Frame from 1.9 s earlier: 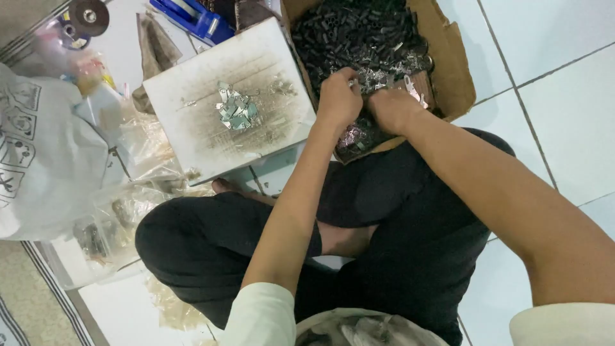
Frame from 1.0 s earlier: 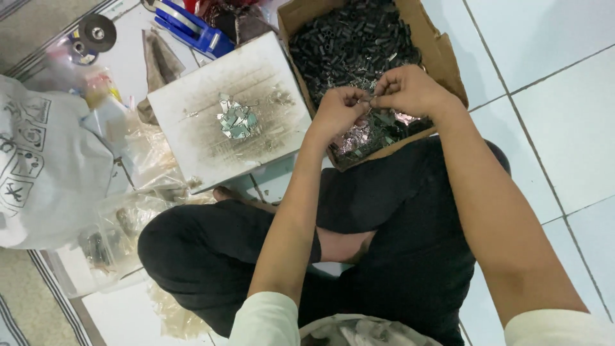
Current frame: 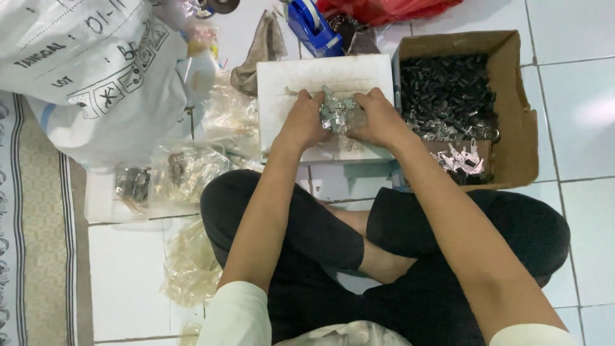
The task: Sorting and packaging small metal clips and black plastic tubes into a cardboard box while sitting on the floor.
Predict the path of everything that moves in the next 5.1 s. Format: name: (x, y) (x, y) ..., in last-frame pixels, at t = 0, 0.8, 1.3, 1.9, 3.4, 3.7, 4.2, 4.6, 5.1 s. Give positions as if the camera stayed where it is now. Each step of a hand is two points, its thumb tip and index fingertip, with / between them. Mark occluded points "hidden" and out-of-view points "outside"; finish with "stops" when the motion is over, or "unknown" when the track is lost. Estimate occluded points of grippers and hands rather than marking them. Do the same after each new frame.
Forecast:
small clear plastic bag: hidden hidden hidden hidden (338, 186) (343, 198) (337, 196) (331, 185) (330, 177)
left hand: (325, 136)/(321, 95) (316, 116)/(319, 87) (278, 118)/(279, 108) (171, 84)/(173, 75) (341, 215)/(345, 171) (354, 216)/(356, 182) (350, 203)/(351, 174) (343, 196)/(333, 177) (332, 170)/(335, 167)
right hand: (349, 132)/(356, 98) (358, 123)/(352, 99) (321, 113)/(318, 98) (233, 123)/(239, 114) (339, 181)/(347, 172) (349, 196)/(357, 179) (348, 200)/(352, 183) (340, 182)/(343, 166) (329, 180)/(333, 162)

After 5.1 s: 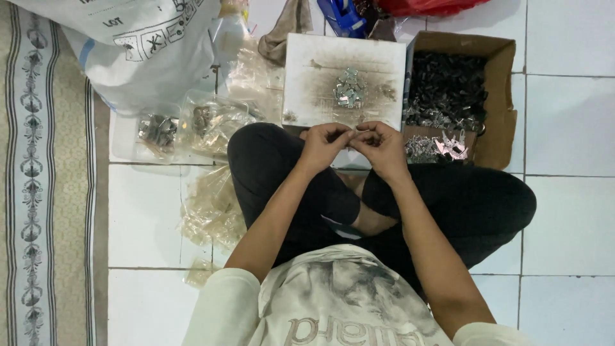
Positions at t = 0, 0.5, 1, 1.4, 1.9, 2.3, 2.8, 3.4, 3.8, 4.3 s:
small clear plastic bag: (350, 140) (351, 139) (349, 116) (337, 85) (330, 88) (331, 87) stops
left hand: (352, 134)/(354, 132) (353, 136)/(349, 135) (358, 128)/(356, 99) (337, 95)/(336, 72) (329, 101)/(326, 80) (329, 99)/(326, 80) (331, 98)/(330, 77) (341, 94)/(337, 72) (334, 90)/(330, 69) (334, 94)/(332, 70)
right hand: (349, 142)/(355, 127) (363, 135)/(360, 123) (364, 114)/(362, 102) (366, 92)/(375, 81) (343, 95)/(357, 80) (347, 97)/(357, 81) (350, 92)/(358, 81) (337, 73)/(342, 66) (339, 103)/(354, 79) (349, 91)/(348, 82)

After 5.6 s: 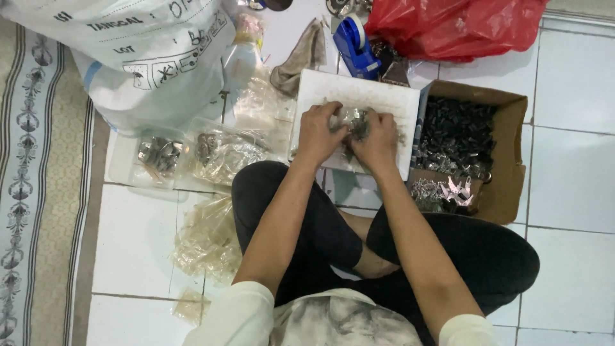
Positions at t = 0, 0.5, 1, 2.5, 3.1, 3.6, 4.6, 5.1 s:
bunch of flat silver metal clips: (357, 125) (350, 138) (360, 137) hidden (354, 123) (348, 128) (354, 143) (354, 143)
right hand: (350, 140)/(368, 112) (362, 131)/(356, 128) (364, 108)/(373, 95) (353, 120)/(351, 114) (348, 147)/(364, 108) (350, 129)/(348, 120) (365, 108)/(362, 104) (356, 105)/(353, 95)

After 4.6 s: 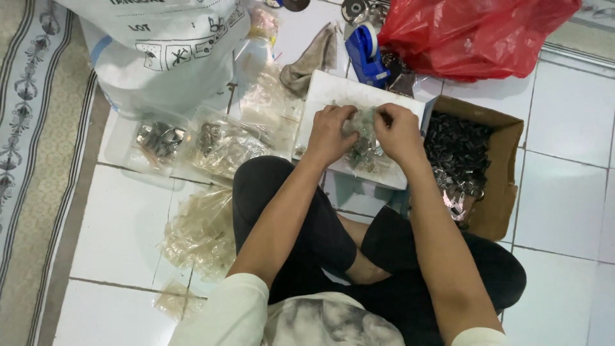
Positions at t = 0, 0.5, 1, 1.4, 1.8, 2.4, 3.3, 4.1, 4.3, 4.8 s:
bunch of flat silver metal clips: (362, 149) (362, 149) (365, 141) (363, 135) (366, 148) (366, 148) (363, 144) (362, 145) (362, 145) (363, 139)
right hand: (376, 115)/(373, 111) (369, 112)/(367, 102) (360, 153)/(378, 139) (368, 143)/(372, 132) (373, 127)/(376, 116) (370, 117)/(367, 107) (360, 157)/(370, 144) (377, 129)/(385, 123) (364, 122)/(373, 108) (351, 155)/(384, 122)

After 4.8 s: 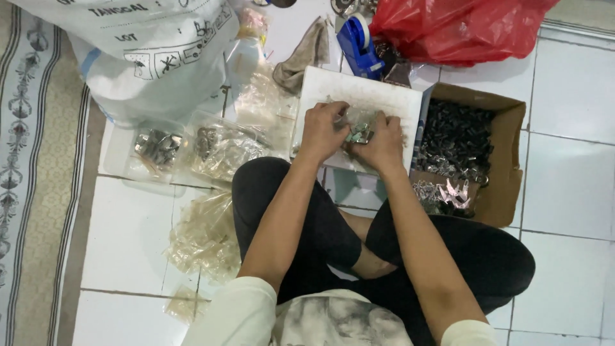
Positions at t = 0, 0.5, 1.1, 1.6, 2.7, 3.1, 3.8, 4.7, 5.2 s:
right hand: (349, 149)/(380, 113) (362, 134)/(362, 124) (380, 112)/(379, 110) (362, 119)/(361, 111) (374, 140)/(380, 127) (369, 139)/(370, 135) (378, 128)/(382, 124) (380, 134)/(377, 125) (369, 127)/(371, 126)

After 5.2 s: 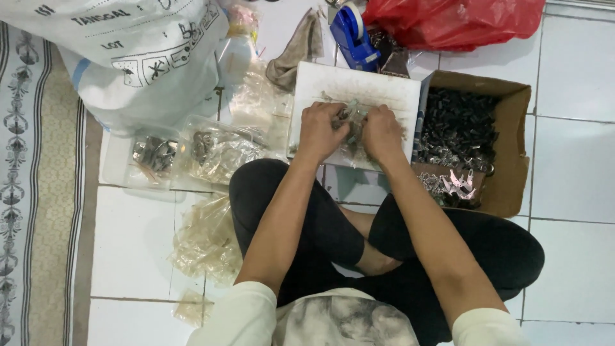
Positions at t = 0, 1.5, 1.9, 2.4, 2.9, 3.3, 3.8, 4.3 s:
small clear plastic bag: (346, 116) (335, 110) (335, 112) (336, 115) (340, 114) (341, 114) (332, 112) (329, 111)
left hand: (347, 124)/(344, 108) (335, 118)/(331, 102) (337, 118)/(334, 104) (337, 121)/(336, 106) (341, 124)/(340, 103) (344, 125)/(342, 103) (335, 118)/(334, 103) (335, 116)/(332, 102)
right hand: (366, 122)/(369, 121) (353, 138)/(361, 121) (359, 132)/(356, 124) (360, 121)/(359, 112) (363, 122)/(364, 117) (357, 111)/(354, 104) (349, 139)/(343, 129) (349, 136)/(349, 127)

